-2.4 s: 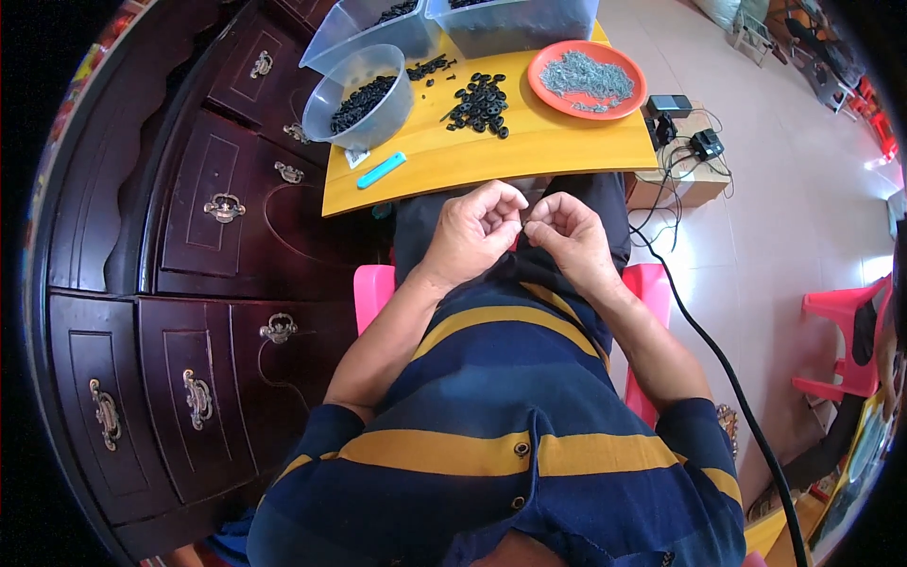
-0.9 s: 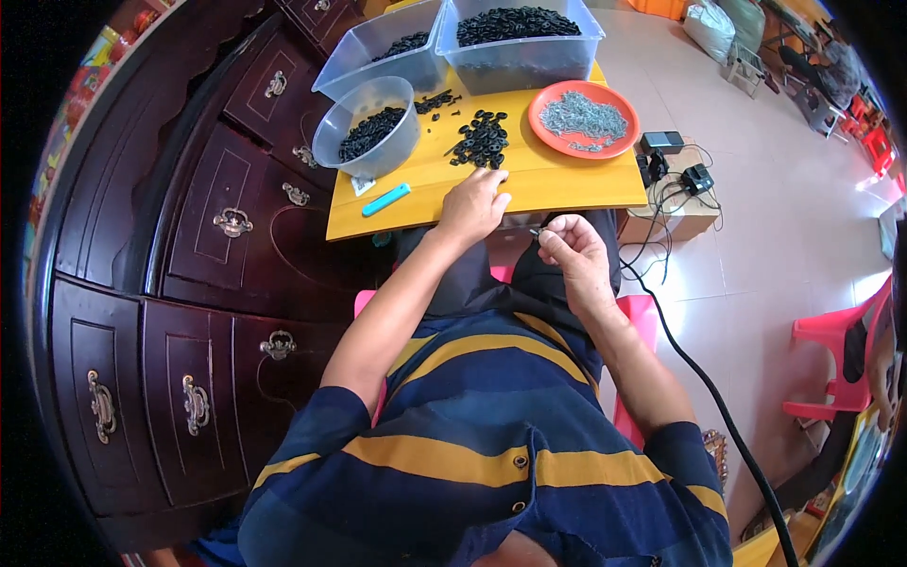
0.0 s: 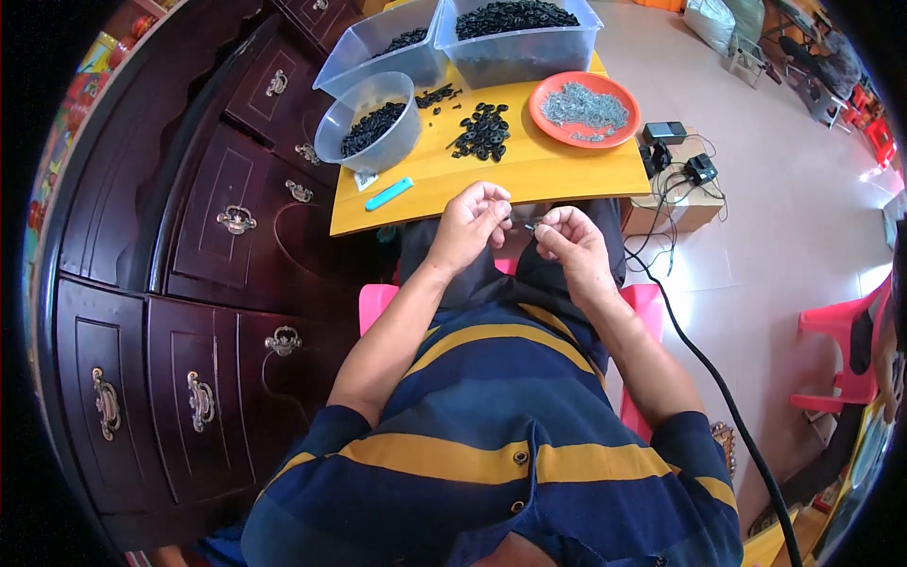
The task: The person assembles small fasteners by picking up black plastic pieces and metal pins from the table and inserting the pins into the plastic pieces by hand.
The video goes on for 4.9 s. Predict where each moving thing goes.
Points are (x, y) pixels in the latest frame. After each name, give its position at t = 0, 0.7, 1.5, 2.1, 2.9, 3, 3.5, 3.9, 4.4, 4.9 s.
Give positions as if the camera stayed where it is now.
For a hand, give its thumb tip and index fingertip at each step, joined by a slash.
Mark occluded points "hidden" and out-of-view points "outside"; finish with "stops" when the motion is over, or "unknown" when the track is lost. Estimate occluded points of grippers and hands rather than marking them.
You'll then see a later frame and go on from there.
left hand: (506, 204)/(510, 204) (515, 238)/(521, 218) (516, 244)/(522, 223) (520, 244)/(528, 225) (517, 244)/(526, 225) (518, 245)/(528, 226) (528, 247)/(534, 220) (533, 243)/(529, 221) (532, 248)/(531, 226) (532, 245)/(532, 230)

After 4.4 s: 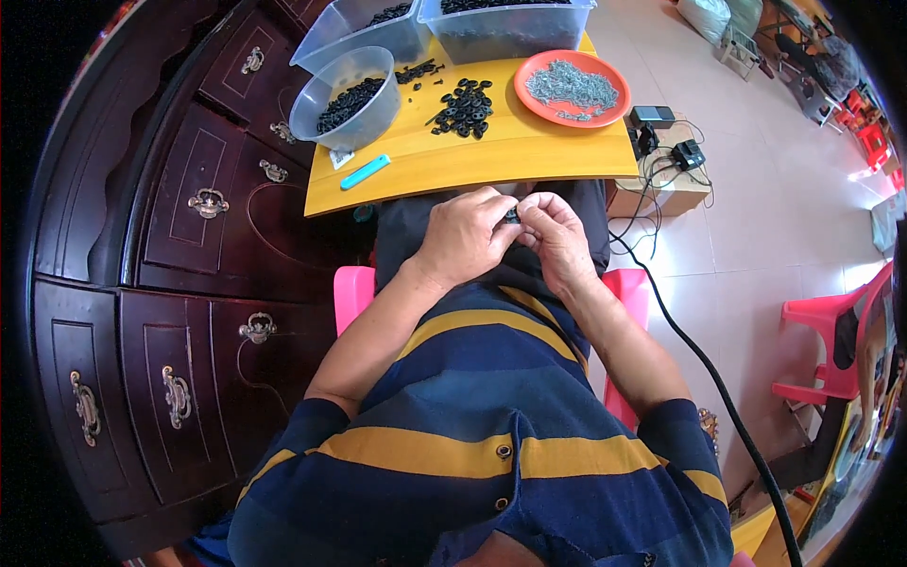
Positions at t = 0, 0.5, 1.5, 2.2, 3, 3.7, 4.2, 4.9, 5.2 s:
black oval plastic piece: (513, 215) (516, 216) (497, 154) hidden hidden hidden hidden hidden hidden
black oval plastic piece: (510, 215) (513, 216) (494, 154) hidden hidden hidden hidden hidden hidden
left hand: (515, 229)/(515, 206) (515, 226)/(515, 210) (494, 163)/(495, 144) (393, 46)/(398, 29) (460, 146)/(462, 140) (457, 136)/(458, 129) (459, 124)/(457, 123) (509, 133)/(506, 137) (534, 106)/(533, 101)
right hand: (525, 207)/(528, 204) (527, 211)/(530, 208) (509, 150)/(513, 149) (494, 159)/(493, 160) (496, 160)/(493, 161) (492, 159)/(492, 161) (493, 158)/(492, 160) (518, 142)/(515, 143) (508, 146)/(503, 142)

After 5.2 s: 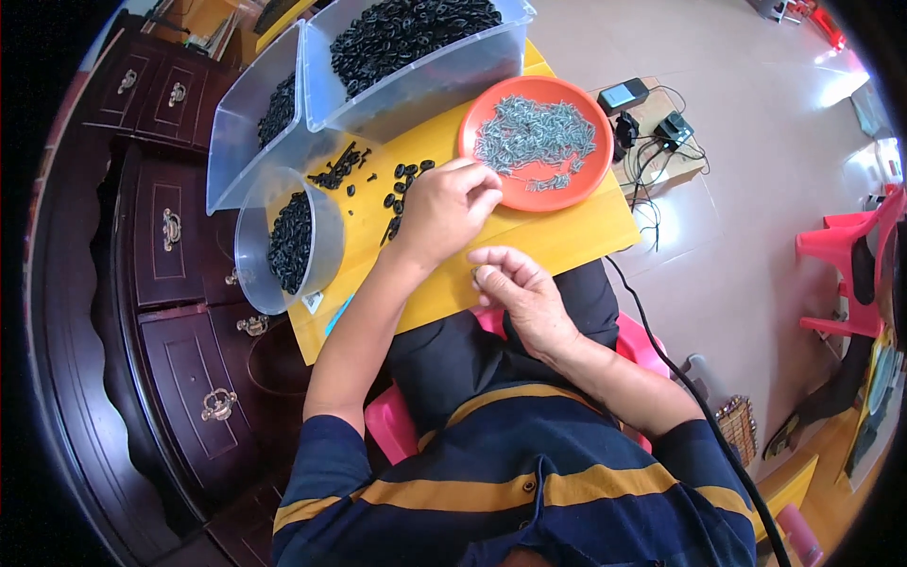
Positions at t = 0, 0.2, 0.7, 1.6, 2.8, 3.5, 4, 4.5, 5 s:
left hand: (497, 192)/(493, 185) (514, 176)/(511, 172) (518, 171)/(513, 168) (520, 166)/(517, 165) (475, 267)/(468, 258) (473, 265)/(475, 258) (462, 265)/(460, 261) (464, 266)/(462, 262) (468, 269)/(465, 267)

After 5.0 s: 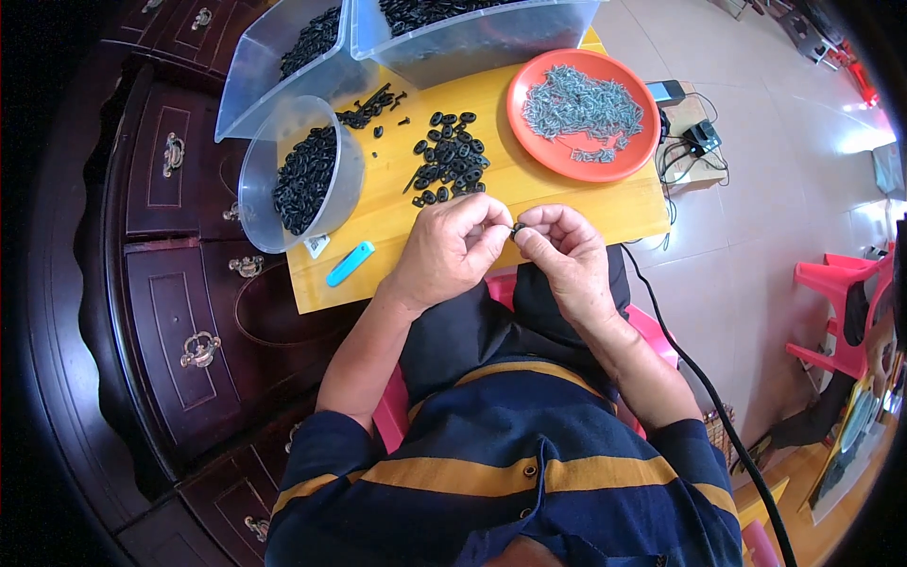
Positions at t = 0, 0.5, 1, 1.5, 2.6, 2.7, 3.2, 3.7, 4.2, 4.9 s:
black oval plastic piece: (459, 210) (459, 210) (459, 209) (468, 226) (482, 224) (483, 224) (487, 229) (491, 233) (496, 235) (505, 239)
left hand: (504, 229)/(501, 226) (449, 215)/(449, 203) (460, 215)/(452, 209) (472, 233)/(467, 222) (485, 232)/(487, 216) (485, 232)/(488, 217) (493, 242)/(494, 213) (496, 249)/(496, 220) (499, 253)/(501, 221) (514, 261)/(517, 209)
right hand: (522, 234)/(522, 220) (534, 226)/(535, 210) (532, 226)/(525, 211) (529, 228)/(524, 215) (526, 233)/(520, 218) (526, 233)/(519, 218) (523, 236)/(517, 221) (519, 240)/(512, 227) (520, 238)/(513, 228) (518, 234)/(508, 237)

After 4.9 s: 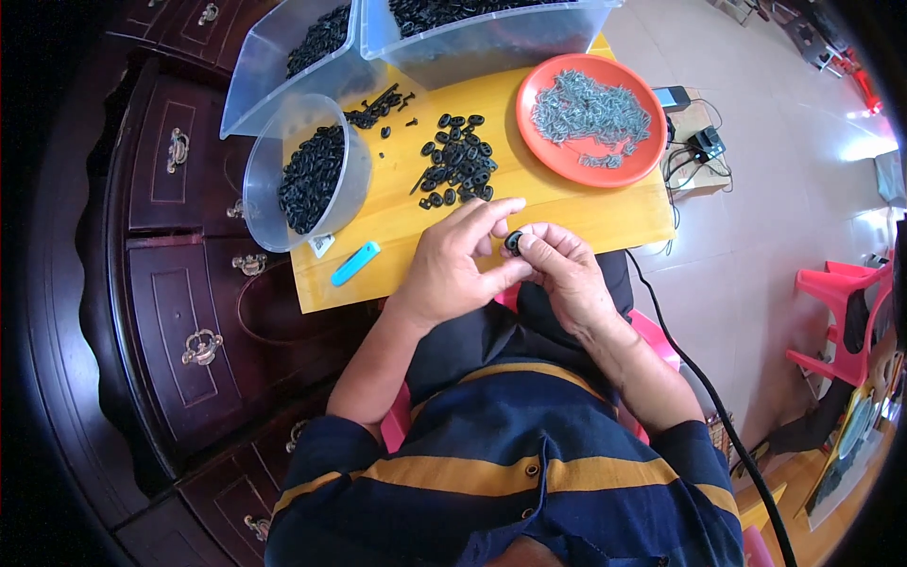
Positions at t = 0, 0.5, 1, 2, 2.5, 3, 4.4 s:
left hand: (521, 264)/(525, 212) (524, 250)/(525, 221) (521, 245)/(526, 223) (525, 251)/(532, 222) (528, 243)/(533, 221) (527, 239)/(536, 218) (427, 193)/(423, 175)
right hand: (525, 237)/(515, 240) (540, 227)/(526, 235) (537, 232)/(523, 239) (541, 229)/(525, 238) (546, 229)/(533, 238) (545, 229)/(532, 239) (496, 276)/(489, 271)

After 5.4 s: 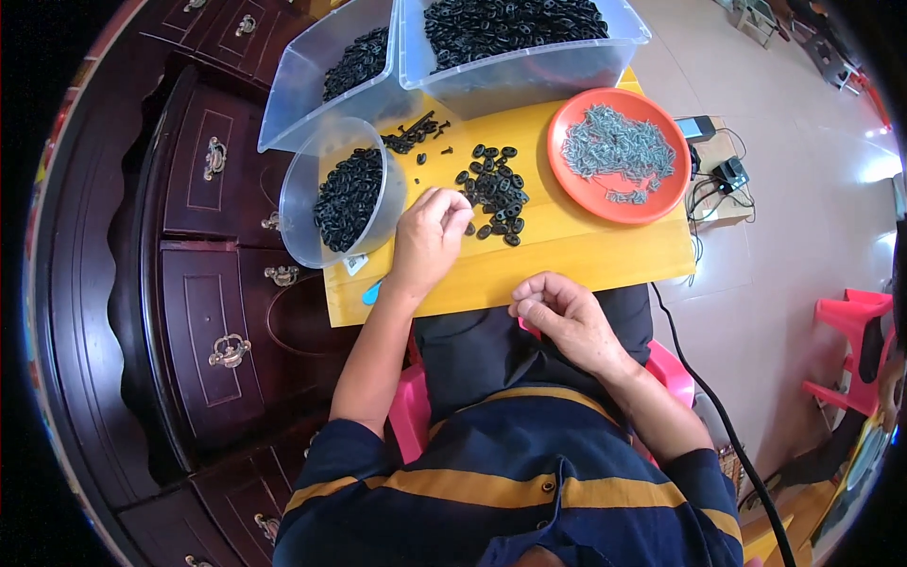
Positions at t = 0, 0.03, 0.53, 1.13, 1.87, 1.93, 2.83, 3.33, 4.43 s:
left hand: (467, 213)/(463, 212) (469, 216)/(465, 214) (540, 265)/(543, 265) (600, 187)/(603, 180) (612, 178)/(608, 172) (610, 177)/(606, 169) (492, 282)/(496, 280) (497, 286)/(499, 269) (500, 292)/(504, 279)
right hand: (525, 303)/(517, 299) (525, 303)/(517, 300) (546, 276)/(542, 265) (527, 287)/(519, 282) (530, 284)/(523, 280) (530, 282)/(524, 279) (522, 288)/(519, 280) (519, 286)/(517, 277) (520, 293)/(519, 285)

